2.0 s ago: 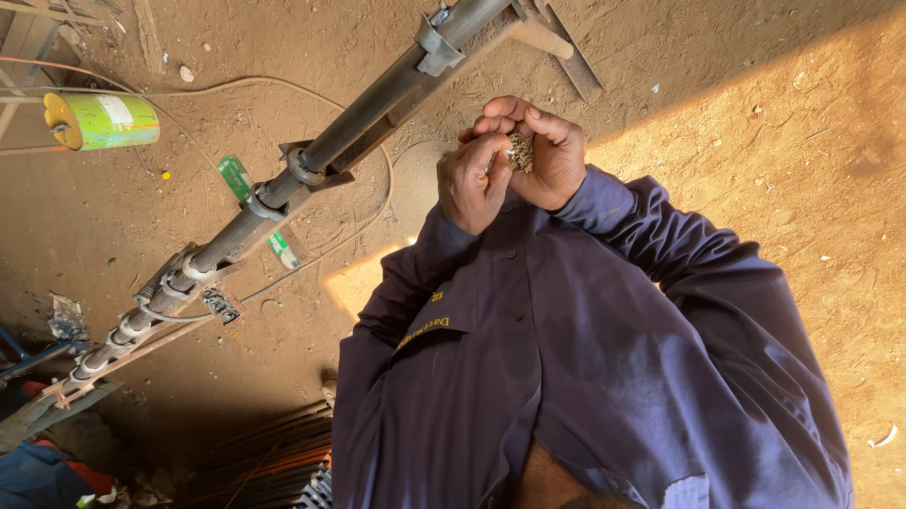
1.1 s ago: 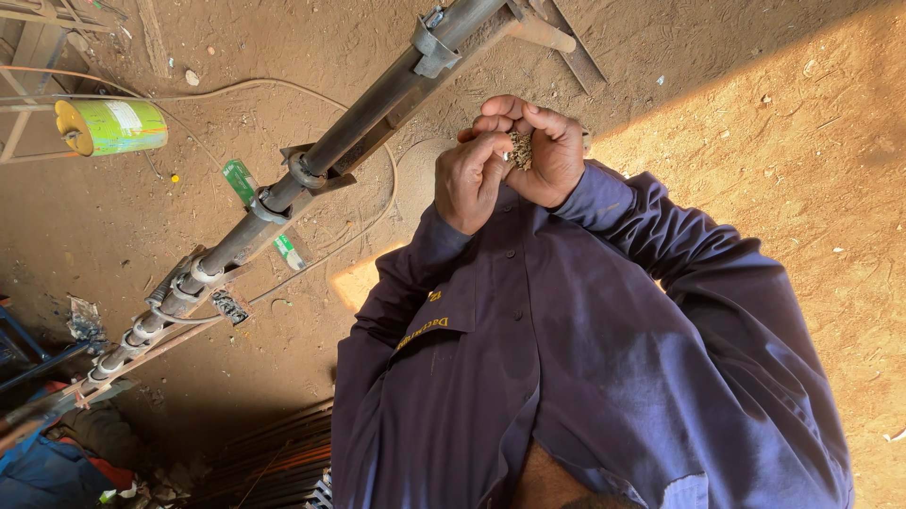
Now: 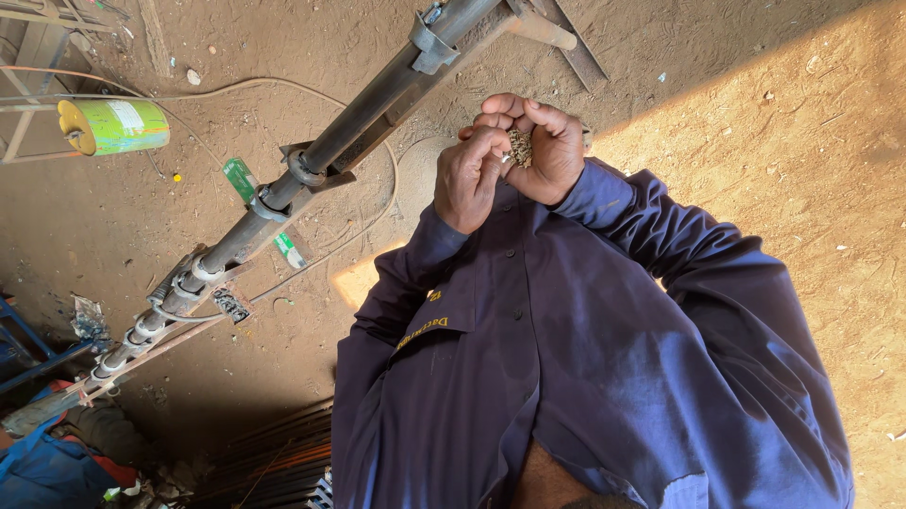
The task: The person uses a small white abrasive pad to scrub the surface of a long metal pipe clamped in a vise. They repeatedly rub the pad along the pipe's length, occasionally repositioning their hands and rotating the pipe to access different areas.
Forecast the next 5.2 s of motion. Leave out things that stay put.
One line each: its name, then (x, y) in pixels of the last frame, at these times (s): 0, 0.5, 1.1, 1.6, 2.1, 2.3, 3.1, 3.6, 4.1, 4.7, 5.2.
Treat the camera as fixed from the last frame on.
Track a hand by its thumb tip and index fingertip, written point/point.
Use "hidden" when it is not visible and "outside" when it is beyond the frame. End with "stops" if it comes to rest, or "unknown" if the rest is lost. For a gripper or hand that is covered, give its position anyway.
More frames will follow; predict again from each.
small white packet: (504, 157) (511, 151) hidden hidden (467, 164) (471, 163) (479, 153) (485, 152) (477, 142) (457, 126) (458, 134)
small heap of brown tobacco-like flakes: (520, 147) (525, 138) (541, 121) (507, 96) (523, 140) (529, 146) (521, 172) (514, 177) (507, 167) (506, 159) (507, 159)
left hand: (497, 145)/(505, 144) (506, 143)/(518, 145) (523, 152)/(539, 113) (498, 163)/(508, 118) (466, 168)/(477, 157) (467, 170)/(475, 161) (462, 158)/(463, 154) (471, 157)/(470, 160) (468, 152)/(466, 145) (454, 139)/(460, 131) (447, 131)/(454, 140)
right hand: (534, 101)/(490, 106) (538, 93)/(494, 100) (556, 62)/(509, 78) (524, 39)/(485, 50) (523, 88)/(496, 101) (533, 102)/(507, 114) (510, 143)/(492, 142) (498, 148)/(487, 145) (484, 144)/(484, 145) (490, 132)/(489, 138) (490, 131)/(490, 137)

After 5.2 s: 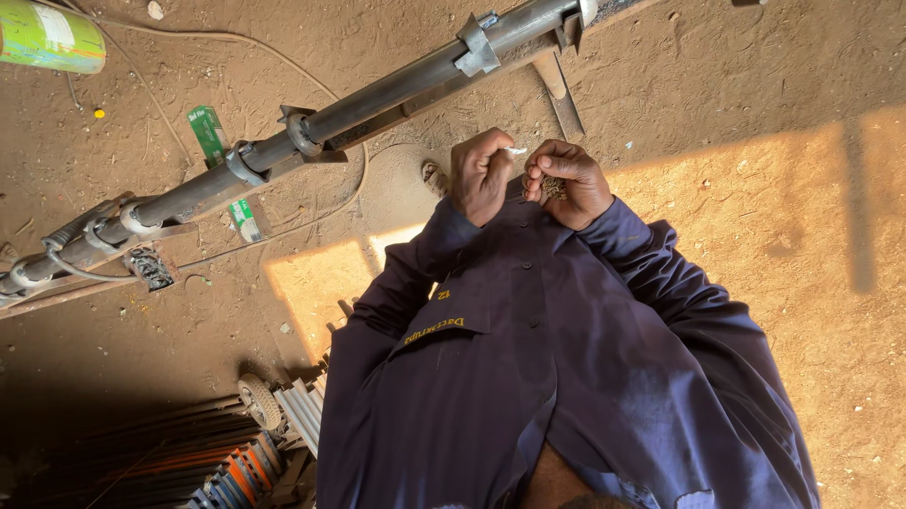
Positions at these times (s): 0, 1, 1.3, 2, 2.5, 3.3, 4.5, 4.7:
small white packet: (515, 151) (513, 154) (531, 163) (539, 160) (539, 155) (541, 151) hidden hidden
small heap of brown tobacco-like flakes: (552, 187) (559, 177) (571, 161) (556, 151) (557, 150) (553, 153) hidden hidden
left hand: (506, 145)/(508, 155) (504, 147)/(510, 151) (530, 165)/(526, 166) (533, 158)/(529, 158) (537, 154)/(533, 152) (538, 151)/(537, 147) (526, 184)/(555, 135) (535, 190)/(554, 134)
right hand: (543, 156)/(541, 162) (560, 146)/(549, 152) (594, 128)/(568, 124) (575, 123)/(538, 113) (575, 120)/(539, 112) (571, 119)/(534, 113) (567, 93)/(535, 100) (562, 81)/(533, 91)

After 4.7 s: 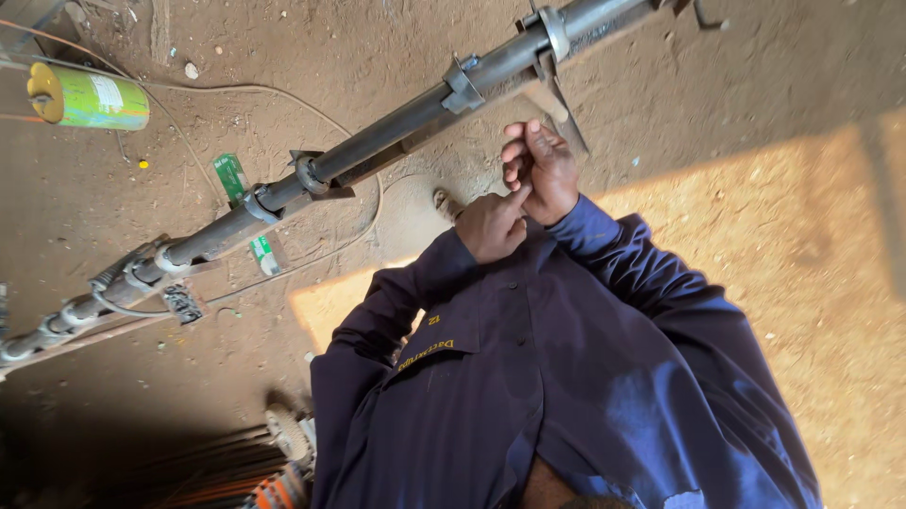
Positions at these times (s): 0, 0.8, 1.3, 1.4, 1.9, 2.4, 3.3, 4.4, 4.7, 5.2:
left hand: (523, 219)/(535, 168) (429, 344)/(441, 321) (510, 180)/(522, 117) (530, 186)/(532, 120) (499, 219)/(502, 159) (485, 257)/(470, 222) (508, 179)/(504, 154) (487, 166)/(485, 127) (494, 197)/(519, 129) (532, 306)/(544, 272)
right hand: (537, 121)/(513, 131) (604, 96)/(524, 82) (585, 98)/(519, 75) (561, 98)/(519, 70) (500, 156)/(505, 114) (448, 200)/(473, 161) (485, 114)/(501, 68) (477, 80)/(475, 56) (574, 61)/(541, 73) (536, 139)/(514, 151)

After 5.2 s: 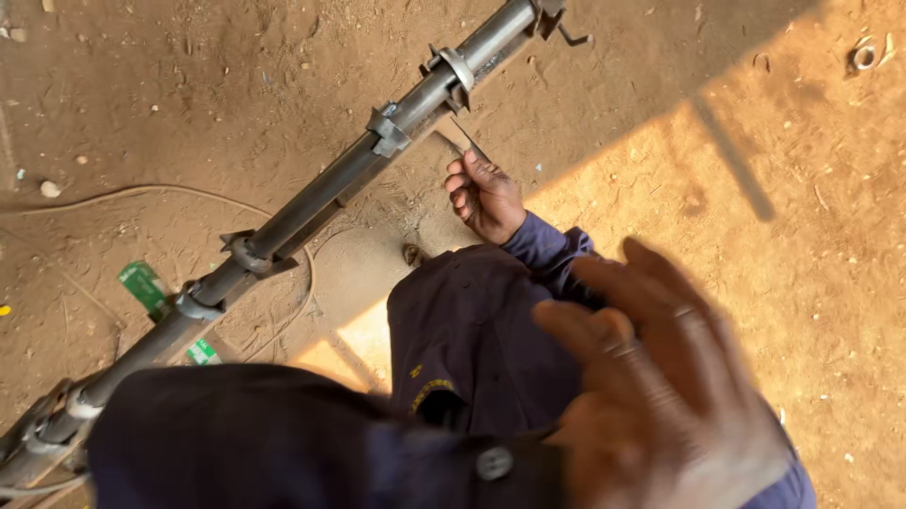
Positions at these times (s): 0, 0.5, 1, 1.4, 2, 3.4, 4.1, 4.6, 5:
left hand: (566, 275)/(568, 240) (557, 273)/(562, 238) (513, 207)/(519, 183) (434, 215)/(438, 158) (411, 204)/(390, 188) (506, 183)/(499, 116) (490, 171)/(485, 151) (504, 183)/(489, 129) (499, 198)/(487, 133)
right hand: (475, 154)/(459, 169) (485, 156)/(469, 171) (494, 140)/(472, 151) (453, 134)/(432, 110) (440, 164)/(410, 145) (506, 92)/(496, 65) (487, 90)/(496, 49) (489, 76)/(489, 36) (467, 83)/(462, 50)

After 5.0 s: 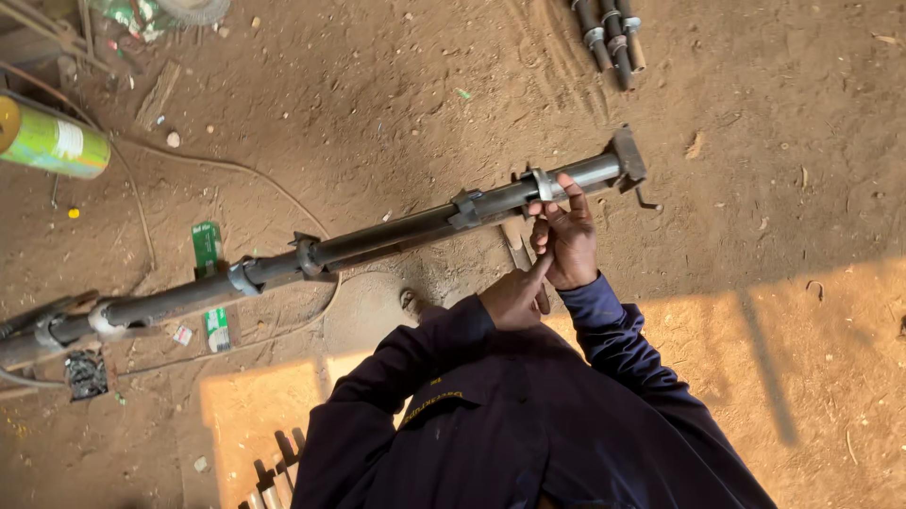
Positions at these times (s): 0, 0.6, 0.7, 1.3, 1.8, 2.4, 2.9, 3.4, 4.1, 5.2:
left hand: (535, 303)/(547, 247) (462, 266)/(467, 223) (455, 277)/(462, 226) (419, 290)/(432, 253) (458, 272)/(465, 244) (485, 274)/(489, 235) (484, 285)/(492, 231) (489, 274)/(499, 230) (492, 270)/(505, 233) (525, 271)/(525, 257)
right hand: (548, 205)/(554, 180) (463, 187)/(460, 173) (450, 181)/(452, 164) (420, 190)/(431, 167) (465, 198)/(477, 179) (492, 187)/(504, 164) (481, 183)/(490, 160) (485, 178)/(492, 154) (508, 185)/(513, 164) (553, 206)/(565, 187)

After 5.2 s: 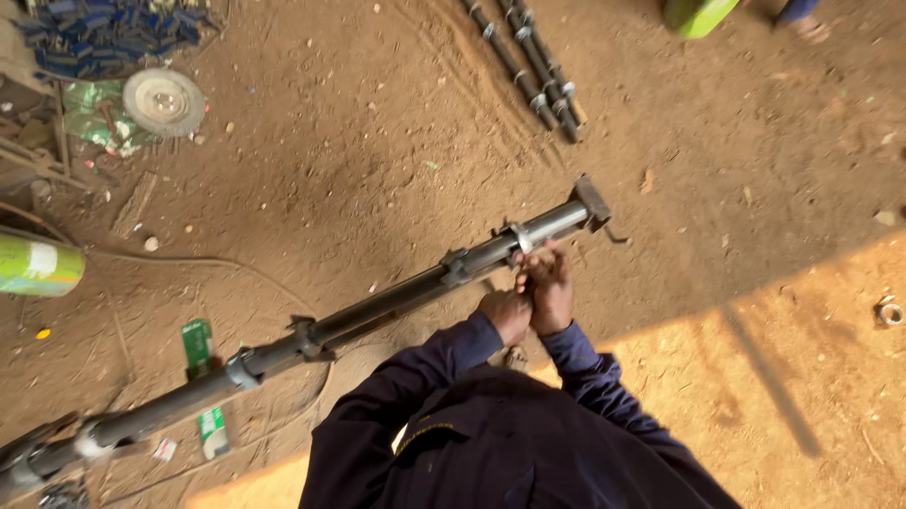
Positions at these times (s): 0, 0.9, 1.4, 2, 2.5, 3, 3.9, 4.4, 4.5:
left hand: (519, 323)/(517, 309) (408, 335)/(413, 313) (422, 331)/(420, 329) (438, 374)/(442, 332) (475, 345)/(467, 307) (464, 346)/(467, 303) (434, 367)/(447, 328) (445, 366)/(446, 346) (451, 369)/(452, 347)
right hand: (536, 258)/(543, 239) (445, 288)/(431, 281) (452, 301)/(444, 290) (445, 294)/(451, 277) (463, 272)/(474, 247) (460, 263)/(469, 237) (434, 282)/(446, 257) (443, 292)/(447, 277) (448, 294)/(452, 278)

